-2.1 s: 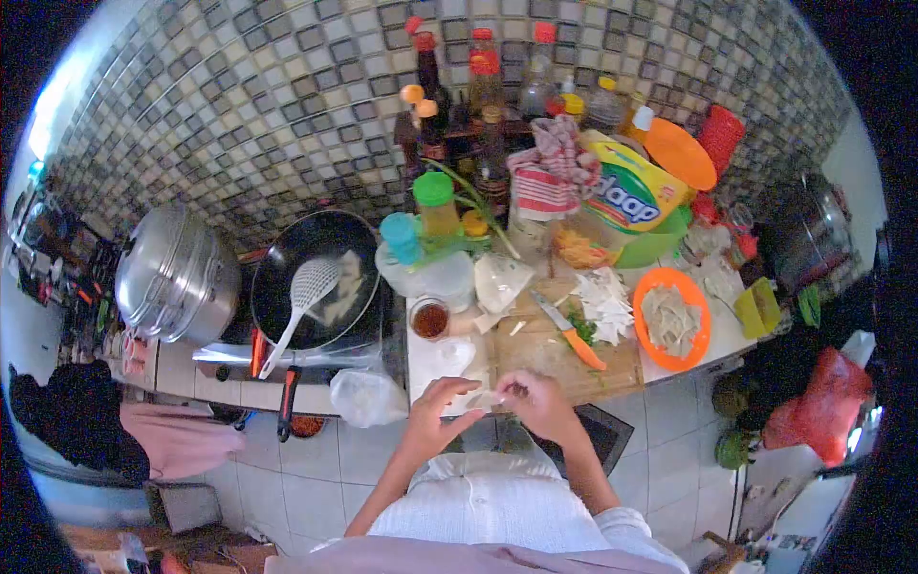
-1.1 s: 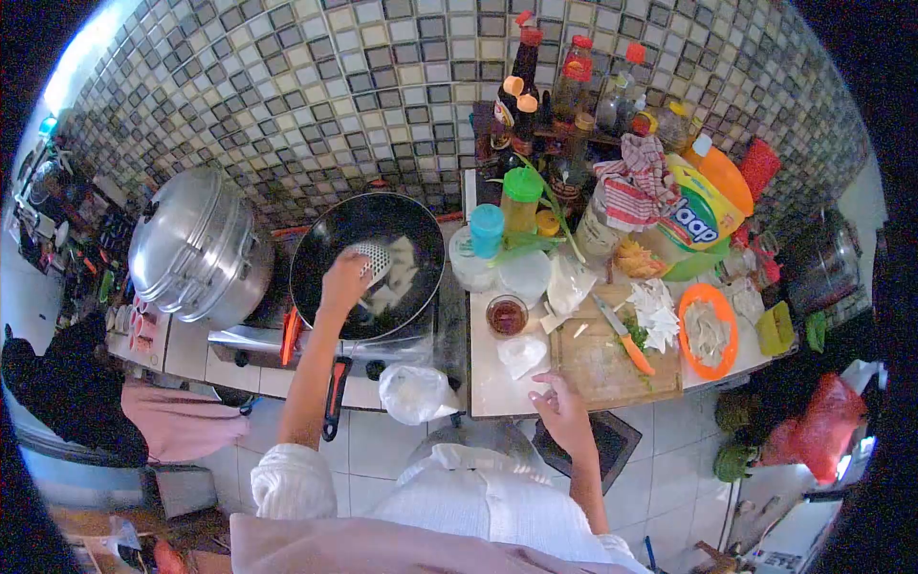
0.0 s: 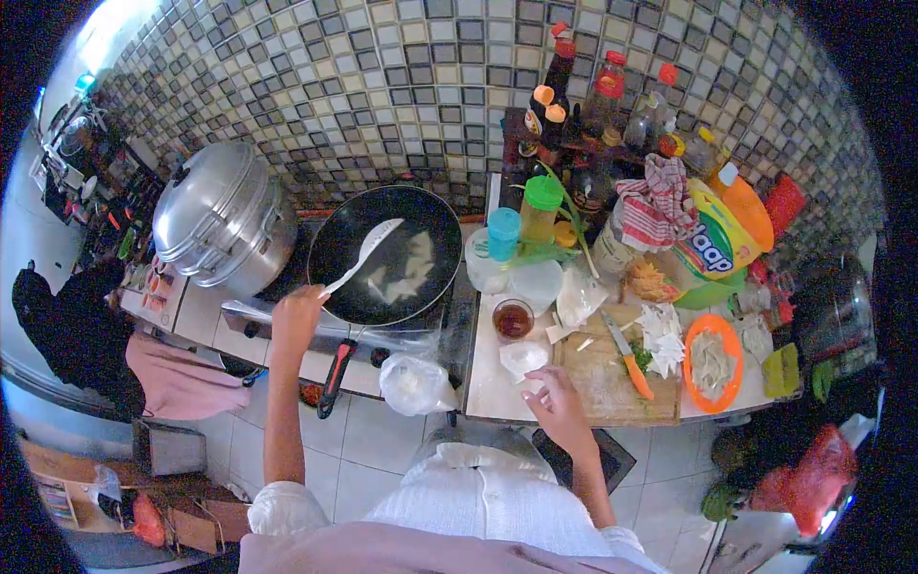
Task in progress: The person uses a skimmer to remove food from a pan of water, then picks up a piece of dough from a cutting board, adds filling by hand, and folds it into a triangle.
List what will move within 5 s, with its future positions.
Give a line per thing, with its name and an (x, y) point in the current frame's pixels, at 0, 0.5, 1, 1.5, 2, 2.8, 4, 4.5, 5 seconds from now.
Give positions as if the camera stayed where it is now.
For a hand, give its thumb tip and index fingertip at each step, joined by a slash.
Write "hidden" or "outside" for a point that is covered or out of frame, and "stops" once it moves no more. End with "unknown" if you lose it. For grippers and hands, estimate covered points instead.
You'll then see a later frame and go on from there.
white slotted skimmer: (363, 255) (364, 249) (385, 265) (381, 266) (362, 267) (313, 260) (405, 254) (390, 278) (390, 274)
small white dough piece: hidden hidden hidden (671, 343) (667, 355) (390, 261) hidden hidden hidden
left hand: (324, 298)/(321, 294) (312, 290)/(310, 284) (324, 319)/(322, 310) (324, 321)/(315, 313) (305, 316)/(302, 307) (272, 305)/(277, 301) (293, 371)/(294, 361) stops
right hand: (527, 396)/(531, 379) (570, 394)/(572, 376) (668, 372)/(676, 365) (668, 347)/(676, 341) (661, 348)/(665, 345) (385, 264)/(391, 261) (405, 262)/(412, 259) (396, 265)/(408, 267) (403, 258)/(411, 259)

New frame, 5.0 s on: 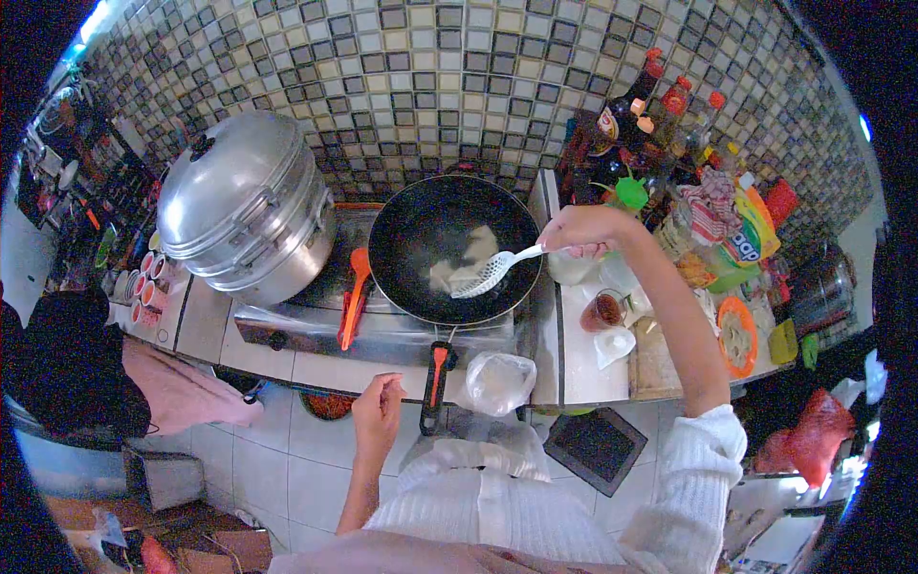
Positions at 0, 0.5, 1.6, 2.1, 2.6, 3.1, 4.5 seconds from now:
white slotted skimmer: (501, 267) (491, 276) (501, 273) (478, 232) (469, 235) stops
right hand: (546, 249)/(542, 250) (535, 265)/(530, 267) (545, 280)/(551, 275) (528, 260)/(526, 247) (515, 264)/(512, 245) (517, 269)/(520, 254) (513, 268)/(515, 254)

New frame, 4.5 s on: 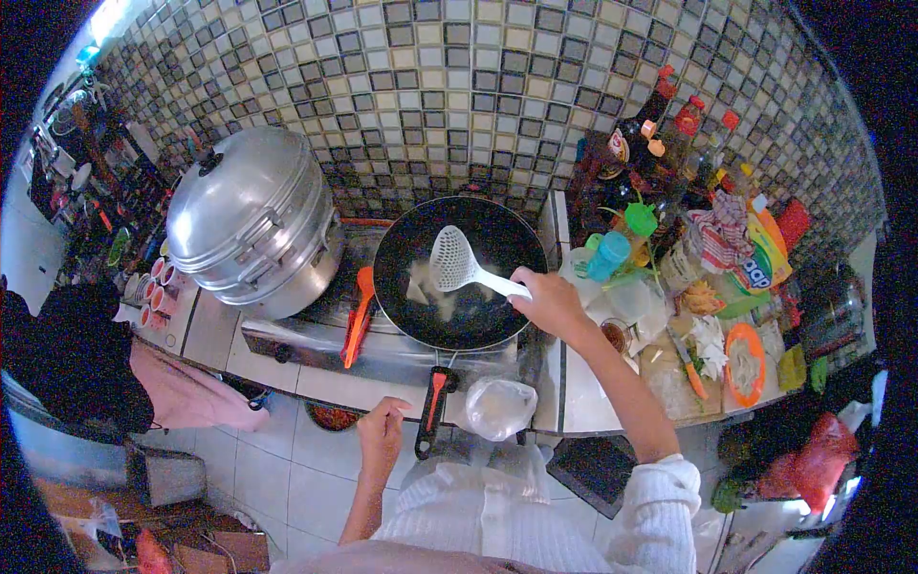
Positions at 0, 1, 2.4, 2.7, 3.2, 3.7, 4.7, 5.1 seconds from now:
white slotted skimmer: (469, 268) (466, 271) (462, 265) (470, 278) (487, 261) (504, 261) (509, 263) (513, 259)
left hand: (391, 416)/(404, 408) (399, 411)/(407, 408) (387, 415)/(397, 410) (391, 418)/(400, 412) (390, 420)/(402, 414) (388, 422)/(397, 420) (378, 427)/(387, 429) (377, 426)/(385, 427)
right hand: (514, 298)/(517, 283) (506, 308)/(511, 292) (512, 304)/(500, 293) (511, 319)/(512, 315) (555, 328)/(555, 319) (564, 354)/(562, 340) (546, 361)/(552, 366) (568, 348)/(572, 353)

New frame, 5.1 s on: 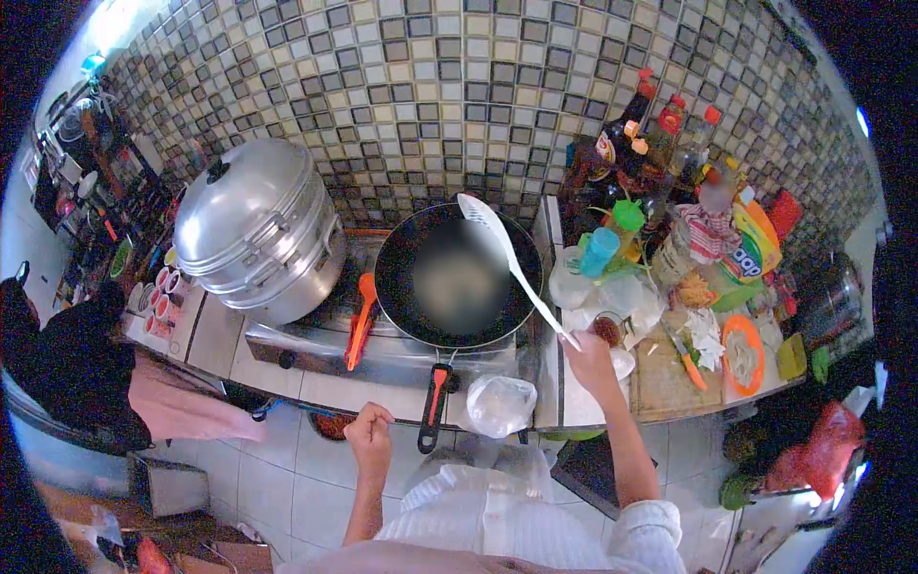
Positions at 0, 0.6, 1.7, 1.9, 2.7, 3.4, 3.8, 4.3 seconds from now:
white slotted skimmer: (508, 258) (489, 269) (480, 294) stops
left hand: (380, 419)/(388, 420) (379, 421)/(388, 421) (518, 424)/(528, 428) (598, 409)/(609, 410) (701, 395)/(695, 398) (692, 395)/(685, 398) (675, 371)/(665, 377) (659, 327)/(657, 315)
right hand: (563, 338)/(568, 344) (511, 309)/(532, 316) (621, 394)/(624, 398) (674, 405)/(673, 406) (714, 343)/(717, 337) (721, 365)/(724, 356) (698, 385)/(704, 371) (710, 387)/(716, 370)

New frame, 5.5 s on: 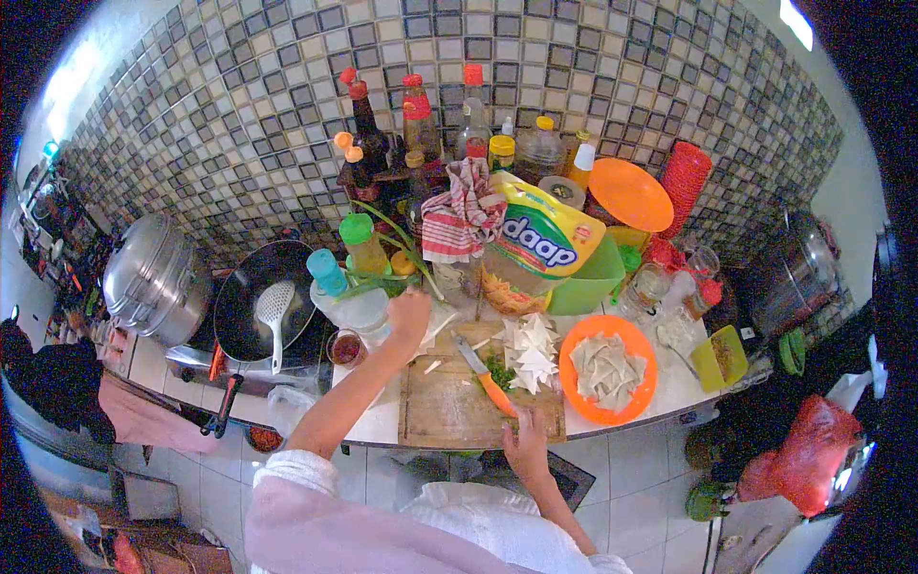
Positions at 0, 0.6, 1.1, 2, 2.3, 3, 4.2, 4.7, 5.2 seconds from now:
orange-handled knife: (485, 377) (485, 377) (485, 377) (485, 377) (485, 377) (480, 370) (460, 413) (460, 433) (463, 438)
left hand: (418, 304)/(417, 305) (405, 296)/(401, 294) (410, 304)/(404, 283) (405, 370)/(409, 373) (414, 415)/(411, 405) (452, 419)/(436, 390) (444, 406)/(439, 381) stops
right hand: (506, 427)/(516, 405) (506, 428)/(512, 408) (503, 429)/(507, 409) (466, 392)/(470, 368) (489, 405)/(500, 388) (490, 399)/(499, 389) (459, 435)/(475, 430) (459, 453)/(473, 457) (459, 457)/(474, 459)

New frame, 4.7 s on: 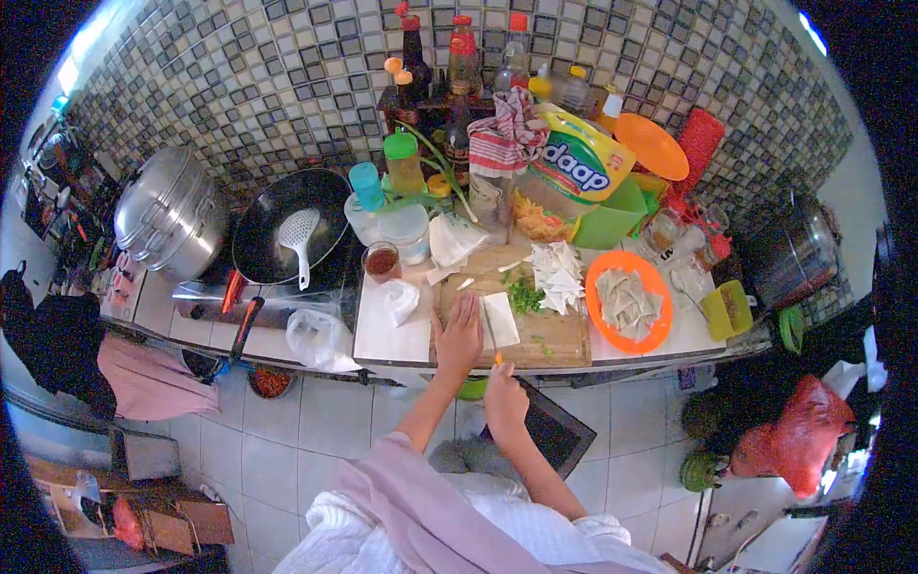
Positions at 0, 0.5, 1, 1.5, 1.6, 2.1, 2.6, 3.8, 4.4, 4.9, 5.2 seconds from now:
orange-handled knife: (495, 347) (493, 363) (500, 401) (535, 365) (534, 348) (558, 288) (535, 264) (466, 258) (456, 267) (460, 266) (462, 261)
left hand: (476, 321)/(473, 298) (476, 321)/(473, 297) (476, 322)/(472, 298) (328, 534)/(401, 478) (315, 516)/(336, 494) (368, 368)/(384, 348) (474, 316)/(467, 284) (436, 330)/(428, 305) (450, 334)/(442, 312) (462, 329)/(455, 302) (465, 331)/(456, 302)
right hand: (493, 369)/(506, 374) (493, 374)/(506, 378) (501, 404)/(514, 408) (531, 385)/(534, 393) (532, 376)/(534, 381) (533, 348)/(539, 350) (497, 340)/(527, 327) (488, 354)/(498, 349) stops

